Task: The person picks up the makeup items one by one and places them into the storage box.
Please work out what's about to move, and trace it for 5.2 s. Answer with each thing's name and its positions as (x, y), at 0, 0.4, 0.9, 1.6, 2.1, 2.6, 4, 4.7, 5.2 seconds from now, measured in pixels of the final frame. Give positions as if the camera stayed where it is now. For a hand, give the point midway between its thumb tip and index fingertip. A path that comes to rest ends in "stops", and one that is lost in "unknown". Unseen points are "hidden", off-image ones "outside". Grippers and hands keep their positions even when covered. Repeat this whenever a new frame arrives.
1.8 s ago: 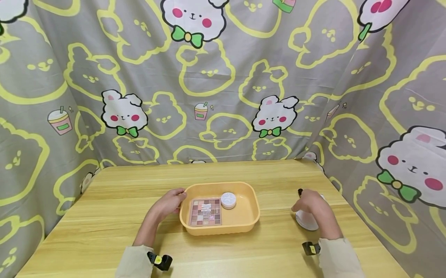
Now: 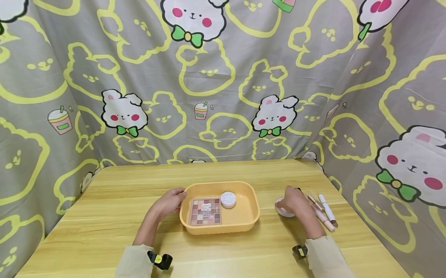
round white powder compact: (286, 207) (285, 207) (286, 207) (286, 207) (286, 207) (285, 206) (279, 197) (273, 194) (266, 192)
right hand: (284, 204) (284, 203) (283, 203) (283, 210) (283, 210) (283, 209) (278, 197) (272, 193) (265, 192)

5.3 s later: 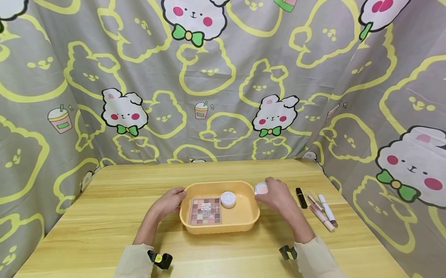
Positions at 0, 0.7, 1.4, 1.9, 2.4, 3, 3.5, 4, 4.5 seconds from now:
round white powder compact: (264, 192) (260, 192) (254, 192) (251, 194) (245, 194) (237, 198) (231, 202) (231, 206) (230, 208)
right hand: (263, 191) (259, 192) (253, 193) (250, 194) (243, 196) (233, 201) (230, 206) (227, 209) (228, 214)

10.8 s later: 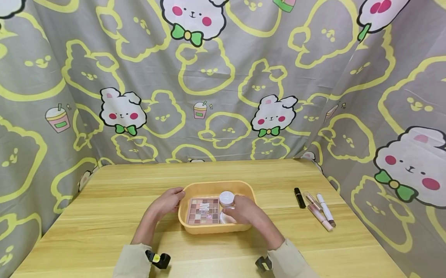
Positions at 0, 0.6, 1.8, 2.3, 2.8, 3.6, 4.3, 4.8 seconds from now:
right hand: (228, 212) (234, 195) (255, 179) (267, 175) (281, 173) (294, 180) (298, 187) (299, 191)

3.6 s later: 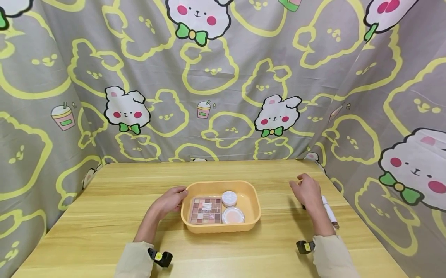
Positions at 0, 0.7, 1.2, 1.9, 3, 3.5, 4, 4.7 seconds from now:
black lipstick tube: (303, 199) (303, 199) (303, 199) (303, 199) (298, 201) (298, 199) (294, 195) (285, 191)
right hand: (297, 181) (301, 188) (302, 192) (304, 195) (300, 201) (301, 200) (296, 193) (288, 190)

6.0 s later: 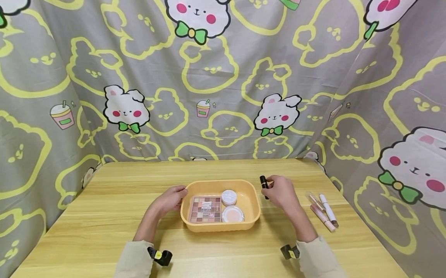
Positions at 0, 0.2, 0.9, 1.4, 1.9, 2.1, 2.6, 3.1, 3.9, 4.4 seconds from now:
black lipstick tube: (265, 188) (263, 188) (250, 191) (244, 193) (243, 194) (243, 197) (242, 202) (242, 204) (244, 205) (246, 207)
right hand: (267, 187) (264, 187) (250, 191) (243, 193) (241, 197) (242, 199) (243, 204) (243, 206) (240, 199) (241, 196)

